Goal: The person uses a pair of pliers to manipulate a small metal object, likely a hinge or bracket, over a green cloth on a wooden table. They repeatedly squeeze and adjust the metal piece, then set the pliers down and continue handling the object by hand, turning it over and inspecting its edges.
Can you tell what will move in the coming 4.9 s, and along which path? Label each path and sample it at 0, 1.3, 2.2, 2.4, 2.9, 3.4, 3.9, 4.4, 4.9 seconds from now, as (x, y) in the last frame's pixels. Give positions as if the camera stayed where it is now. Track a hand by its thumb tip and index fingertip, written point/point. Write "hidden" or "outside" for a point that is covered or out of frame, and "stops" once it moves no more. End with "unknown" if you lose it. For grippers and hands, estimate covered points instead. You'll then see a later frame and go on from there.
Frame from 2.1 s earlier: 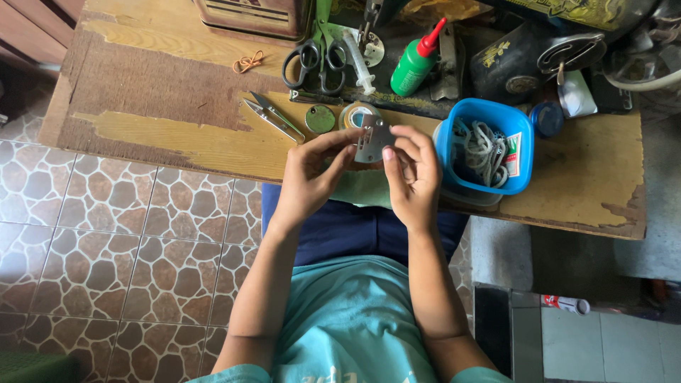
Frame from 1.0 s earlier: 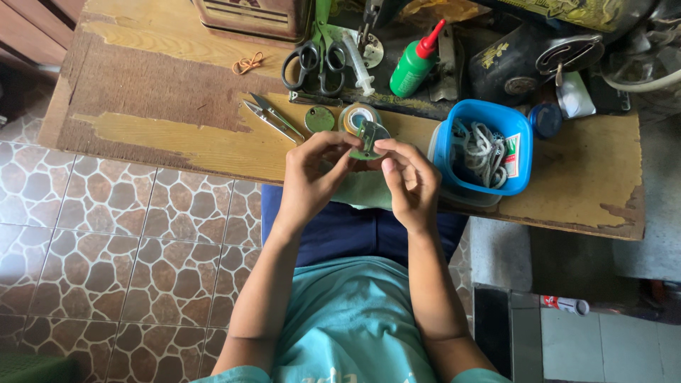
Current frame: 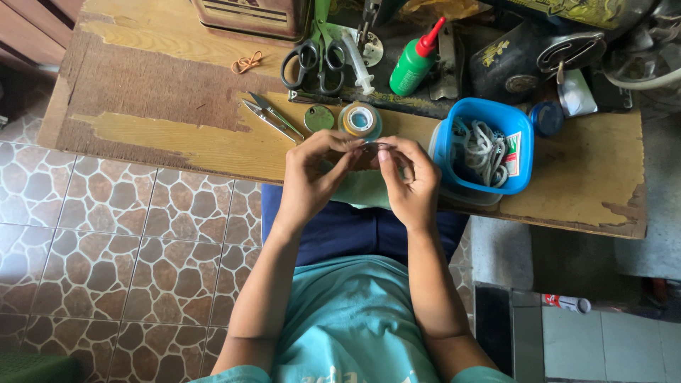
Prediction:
small slotted metal needle plate: (370, 146) (371, 149) (366, 150) (366, 145) (372, 144) (366, 144) (375, 151) (370, 156) (354, 170)
left hand: (357, 152)/(357, 146) (359, 157)/(358, 144) (357, 156)/(353, 141) (359, 156)/(350, 135) (361, 160)/(351, 131) (357, 154)/(348, 126) (369, 166)/(361, 133) (363, 161)/(357, 137) (360, 158)/(351, 132)
right hand: (383, 154)/(382, 141) (377, 157)/(397, 127) (377, 158)/(375, 145) (374, 163)/(377, 144) (370, 169)/(377, 149) (376, 161)/(380, 139) (383, 153)/(399, 127) (383, 156)/(391, 134) (370, 164)/(373, 155)

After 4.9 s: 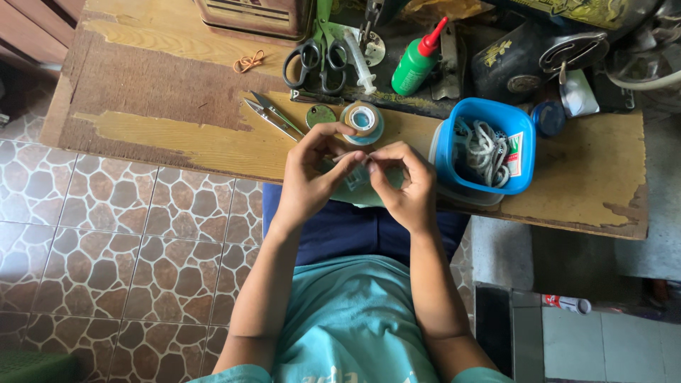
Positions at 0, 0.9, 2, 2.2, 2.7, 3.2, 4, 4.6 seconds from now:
small slotted metal needle plate: (355, 170) (366, 146) (356, 156) (356, 157) (376, 145) (360, 156) (359, 156) (376, 152)
left hand: (362, 158)/(353, 132) (367, 159)/(358, 147) (364, 160)/(358, 153) stops
right hand: (372, 164)/(375, 155) (380, 159)/(387, 149) (372, 166)/(373, 157) (369, 169)/(371, 158) (382, 160)/(394, 137) (372, 165)/(374, 157) (378, 161)/(388, 143) (385, 161)/(389, 149)

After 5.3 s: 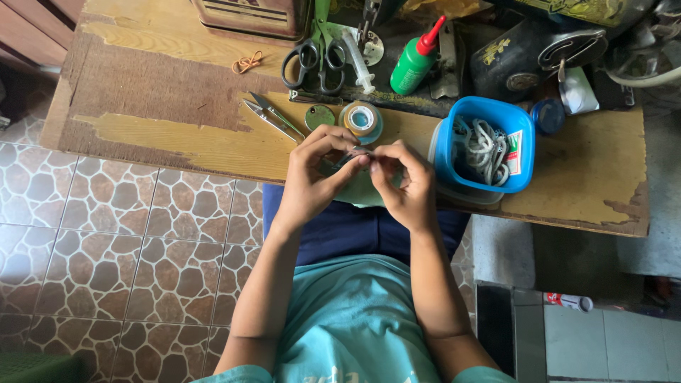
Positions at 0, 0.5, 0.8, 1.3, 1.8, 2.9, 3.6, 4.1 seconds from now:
small slotted metal needle plate: (352, 156) (360, 158) (356, 159) (368, 148) (352, 158) (361, 159) (359, 156) (377, 151)
right hand: (371, 161)/(374, 156) (378, 162)/(382, 152) (374, 161)/(380, 149) (384, 156)/(386, 144) (374, 162)/(376, 153) (368, 166)/(369, 158) (369, 165)/(372, 157) (376, 164)/(383, 145)

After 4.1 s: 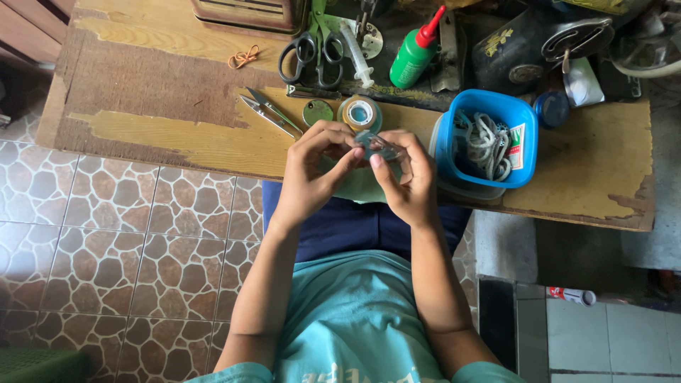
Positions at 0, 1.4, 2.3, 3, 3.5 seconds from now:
small slotted metal needle plate: (376, 146) (371, 149) (366, 147) (357, 147) (357, 146)
right hand: (375, 159)/(382, 140) (376, 159)/(379, 150) (372, 157)/(377, 142) (381, 157)/(379, 137) (365, 164)/(372, 164)

